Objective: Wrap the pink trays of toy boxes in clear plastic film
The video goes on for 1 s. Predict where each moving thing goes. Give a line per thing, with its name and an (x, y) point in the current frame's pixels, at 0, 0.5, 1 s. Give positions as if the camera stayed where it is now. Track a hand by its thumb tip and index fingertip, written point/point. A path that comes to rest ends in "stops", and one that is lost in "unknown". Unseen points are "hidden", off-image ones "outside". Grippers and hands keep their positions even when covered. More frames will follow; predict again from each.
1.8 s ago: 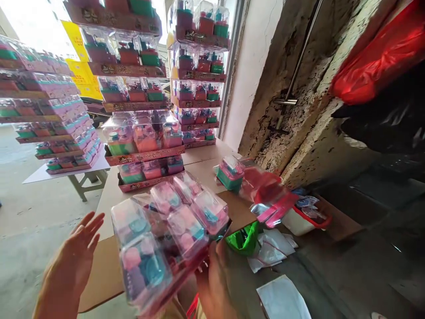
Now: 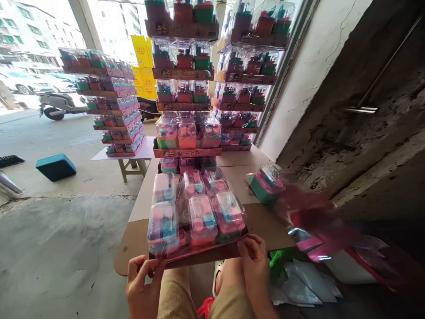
left hand: (161, 263)/(160, 266) (162, 259)/(161, 264) (159, 253)/(158, 262)
right hand: (240, 241)/(239, 245) (241, 262)/(237, 264) (241, 240)/(228, 243)

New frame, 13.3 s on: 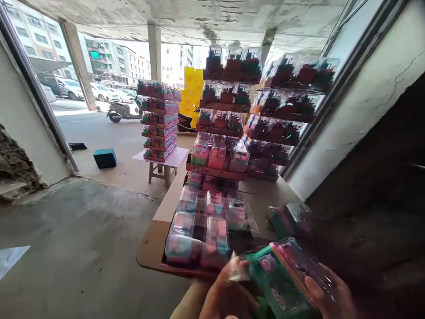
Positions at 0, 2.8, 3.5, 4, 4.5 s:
clear plastic film: (209, 220) (210, 212) (218, 214) (225, 217) (215, 228)
green toy box with clear lid: (291, 279) hidden (242, 246) stops
left hand: (234, 314)/(240, 258) (186, 214)/(193, 204) (197, 207)/(202, 204) (212, 246)/(226, 238) outside

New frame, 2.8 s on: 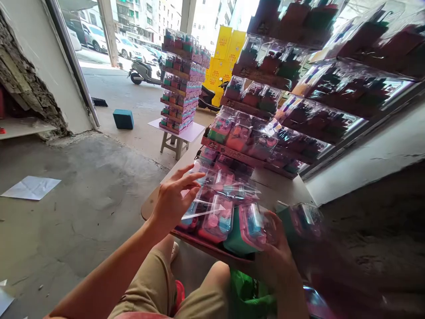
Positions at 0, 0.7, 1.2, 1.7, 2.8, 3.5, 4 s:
pink tray of toy boxes: (216, 208) (216, 208) (216, 208) (216, 208) (216, 208) (216, 208) (221, 216)
clear plastic film: (220, 191) (230, 194) (239, 199) (220, 207) (217, 212) (218, 211) (217, 206)
left hand: (196, 186)/(205, 178) (208, 182)/(214, 180) (220, 224)/(238, 220) (206, 312)/(227, 312) (170, 232)/(161, 242) (170, 233)/(166, 237) (171, 231)/(167, 234)

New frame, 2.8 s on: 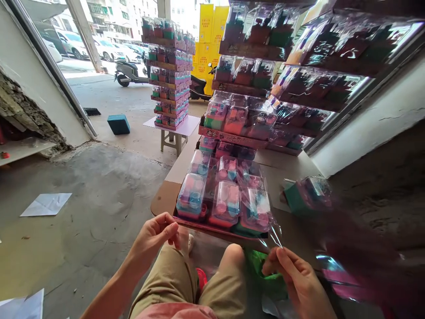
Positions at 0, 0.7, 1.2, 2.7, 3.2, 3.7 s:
left hand: (181, 223)/(174, 234) (182, 225)/(178, 229) (182, 223)/(180, 226) (178, 219)/(179, 224) (178, 217)/(172, 222) (178, 215)/(173, 220)
right hand: (274, 249)/(268, 259) (260, 251)/(257, 256) (254, 244)/(252, 247) (250, 237)/(250, 243) (249, 238)/(250, 242) (251, 240)/(256, 247)

